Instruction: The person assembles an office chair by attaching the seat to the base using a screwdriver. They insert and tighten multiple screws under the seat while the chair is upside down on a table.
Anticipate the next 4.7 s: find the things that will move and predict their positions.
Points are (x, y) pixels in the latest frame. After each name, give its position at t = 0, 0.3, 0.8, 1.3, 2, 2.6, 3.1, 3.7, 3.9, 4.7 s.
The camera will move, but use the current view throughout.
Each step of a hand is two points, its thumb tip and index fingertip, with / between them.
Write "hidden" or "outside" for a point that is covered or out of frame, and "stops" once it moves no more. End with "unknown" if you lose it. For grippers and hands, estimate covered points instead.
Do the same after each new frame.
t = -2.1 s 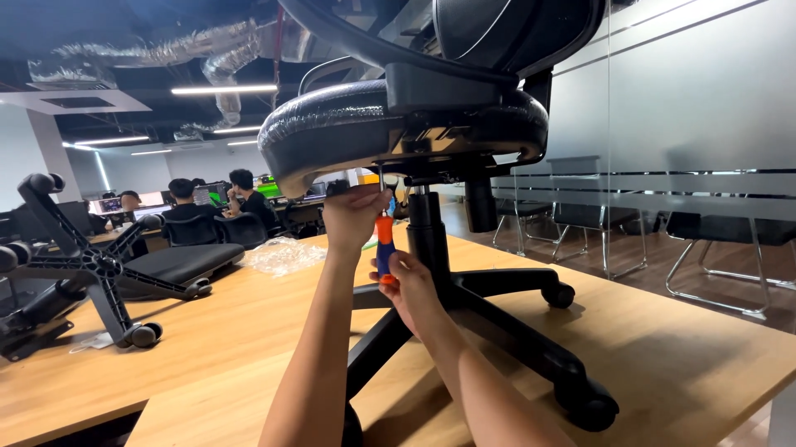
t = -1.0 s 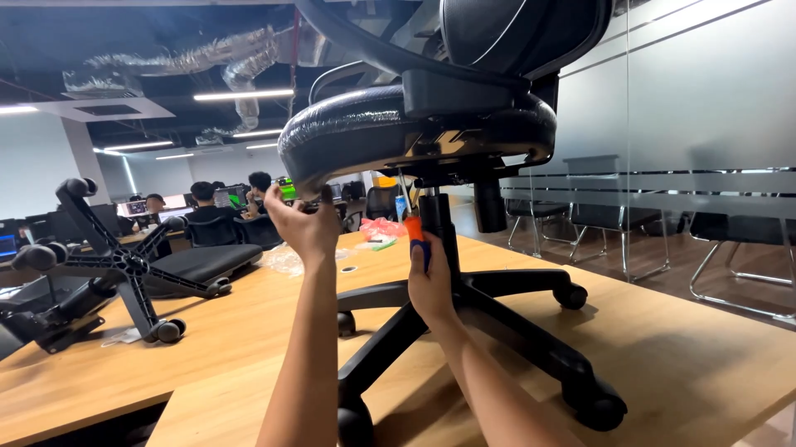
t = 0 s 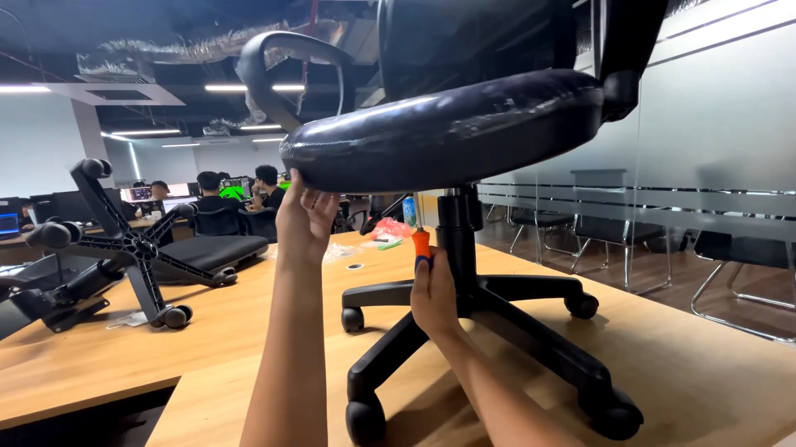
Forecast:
orange and blue screwdriver: (420, 241) (414, 244) (413, 243) (410, 233) (455, 234) (454, 234) (460, 236) (472, 236) (485, 232) (478, 232)
left hand: (294, 172)/(307, 168) (316, 162)/(332, 166) (311, 144)/(282, 145) (369, 128)/(328, 106) (325, 217)/(316, 208) (327, 420)/(319, 410) (341, 343)/(338, 340) (430, 300)/(432, 301) (460, 283)/(463, 288) (473, 165)/(487, 170)
right hand: (423, 260)/(421, 251) (413, 261)/(415, 254) (409, 258)/(410, 254) (406, 252)/(406, 242) (452, 249)/(452, 241) (453, 250)/(452, 242) (458, 251)/(459, 243) (471, 249)/(472, 238) (476, 246)/(480, 237) (477, 246)/(479, 234)

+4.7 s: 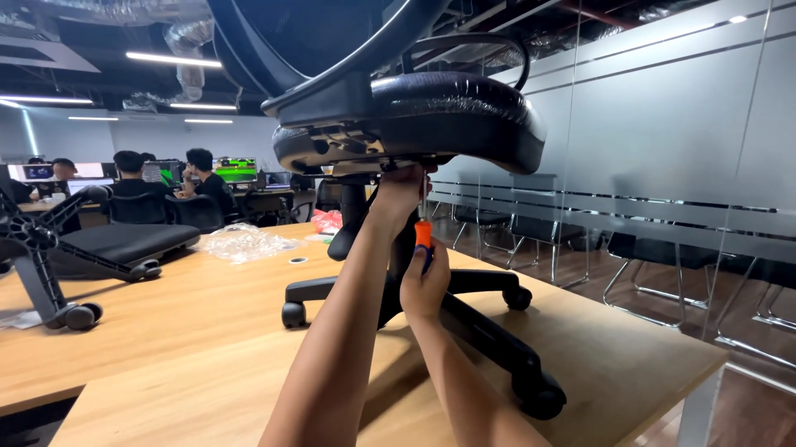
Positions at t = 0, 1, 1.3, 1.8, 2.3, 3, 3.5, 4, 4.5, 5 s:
left hand: (421, 166)/(434, 171) (416, 157)/(432, 160) (418, 156)/(434, 161) (415, 157)/(430, 166) (419, 162)/(428, 167) (414, 171)/(425, 165) (419, 176)/(423, 165) (420, 177)/(421, 170) (426, 178)/(422, 175) (426, 181)/(422, 173)
right hand: (421, 247)/(424, 236) (423, 247)/(423, 237) (423, 247)/(423, 237) (424, 244)/(422, 234) (423, 244)/(419, 235) (425, 242)/(417, 233) (411, 239)/(427, 239) (412, 242)/(411, 239) (420, 237)/(408, 237) (430, 237)/(416, 240)

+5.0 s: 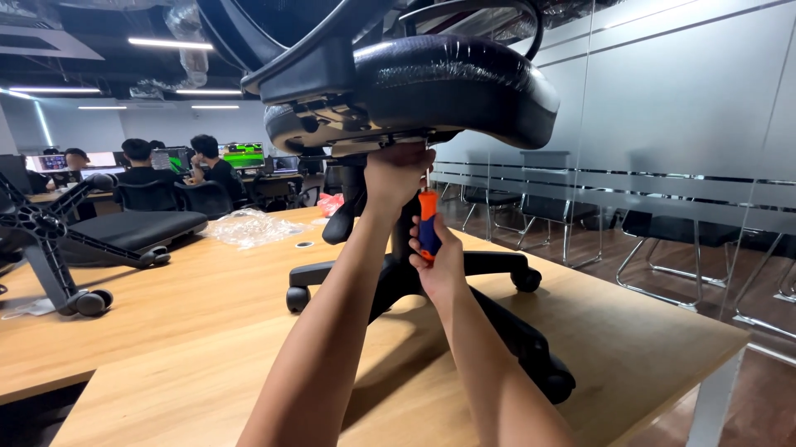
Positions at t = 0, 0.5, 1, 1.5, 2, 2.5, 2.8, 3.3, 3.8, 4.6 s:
left hand: (432, 154)/(427, 146) (421, 142)/(428, 140) (425, 145)/(431, 141) (432, 147)/(427, 146) (430, 151)/(435, 150) (436, 153)/(432, 152) (428, 144)/(435, 147) (427, 154)/(433, 153) (431, 161)/(435, 161) (429, 162)/(430, 156)
right hand: (437, 213)/(422, 216) (428, 213)/(412, 218) (418, 210)/(429, 213) (418, 210)/(428, 210) (418, 208)/(427, 200) (416, 207)/(425, 204) (431, 199)/(415, 203) (437, 201)/(422, 205) (442, 206)/(427, 209) (427, 208)/(424, 209)

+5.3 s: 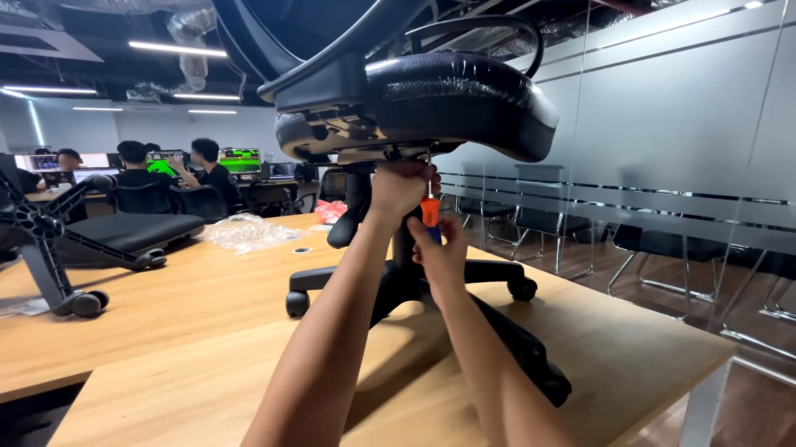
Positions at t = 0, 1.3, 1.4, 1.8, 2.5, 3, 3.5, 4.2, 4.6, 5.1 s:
orange and blue screwdriver: (430, 212) (430, 210) (427, 208) (426, 210) (423, 207) (421, 212) (424, 207) (436, 224) (462, 225) (523, 235)
left hand: (432, 169)/(437, 171) (431, 164)/(432, 162) (430, 166)/(431, 162) (425, 165)/(429, 163) (427, 162)/(431, 161) (424, 162)/(431, 163) (428, 166)/(434, 161) (434, 207)/(425, 196) (415, 287)/(401, 270) (409, 276)/(405, 268)
right hand: (420, 218)/(428, 221) (417, 218)/(434, 214) (425, 217)/(426, 214) (420, 216)/(426, 211) (424, 212)/(422, 210) (413, 222)/(419, 211) (425, 211)/(421, 212) (429, 221)/(429, 220) (458, 225)/(457, 228) (520, 232)/(514, 235)

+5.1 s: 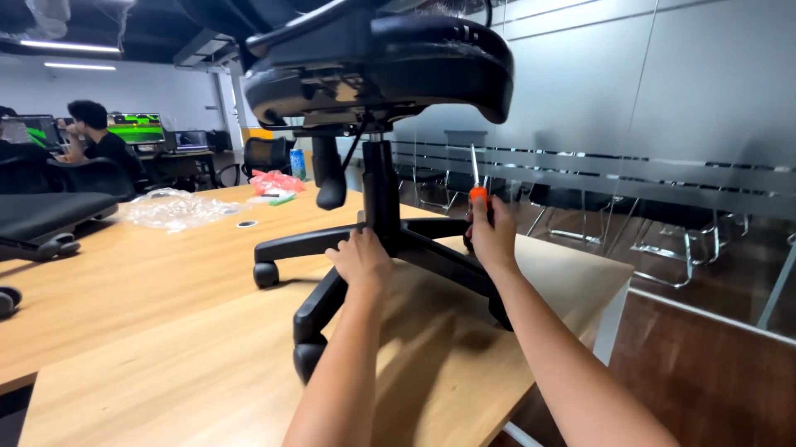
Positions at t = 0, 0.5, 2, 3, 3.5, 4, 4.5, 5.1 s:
black office chair: (377, 108) (358, 122) (375, 119) (348, 127) (335, 126) (348, 127) (348, 127) (342, 145)
orange and blue screwdriver: (479, 196) (457, 198) (444, 191) (444, 192) (444, 193) (459, 196) (483, 192) (466, 196)
left hand: (372, 243)/(367, 235) (377, 223)/(361, 208) (344, 283)/(333, 271) (307, 288)/(299, 267) (350, 255)/(322, 240) (405, 246)/(383, 233) (416, 221)/(410, 216) (443, 208)/(435, 200)
right hand: (476, 194)/(470, 197) (450, 198)/(447, 195) (435, 191)/(433, 199) (435, 191)/(433, 200) (433, 192)/(432, 199) (448, 196)/(450, 205) (470, 188)/(471, 195) (461, 196)/(461, 201)

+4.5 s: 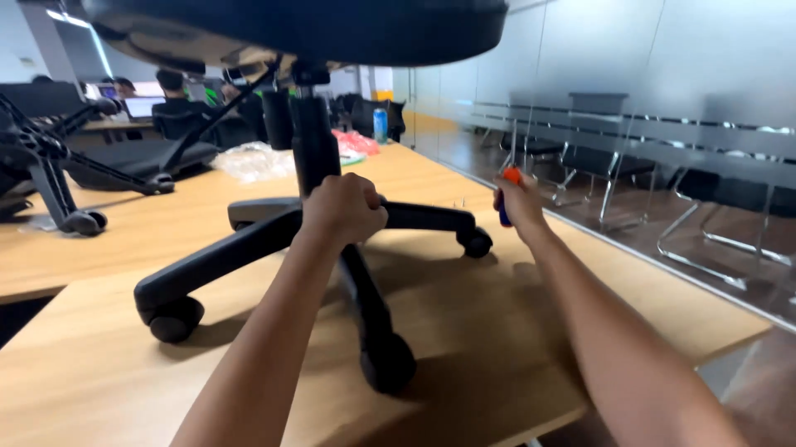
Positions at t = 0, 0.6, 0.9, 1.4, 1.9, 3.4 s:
black office chair: (308, 93) (306, 115) stops
orange and blue screwdriver: (511, 178) (507, 179) (507, 197) (514, 199) (519, 201) (502, 205)
left hand: (372, 210)/(373, 204) (470, 193)/(463, 183) (457, 207)/(446, 202) (437, 212)/(432, 211) (432, 205)/(427, 205) (437, 200)/(434, 202)
right hand: (492, 171)/(494, 180) (498, 180)/(500, 186) (497, 197)/(497, 204) (506, 193)/(505, 203) (512, 196)/(508, 204) (496, 200)/(494, 206)

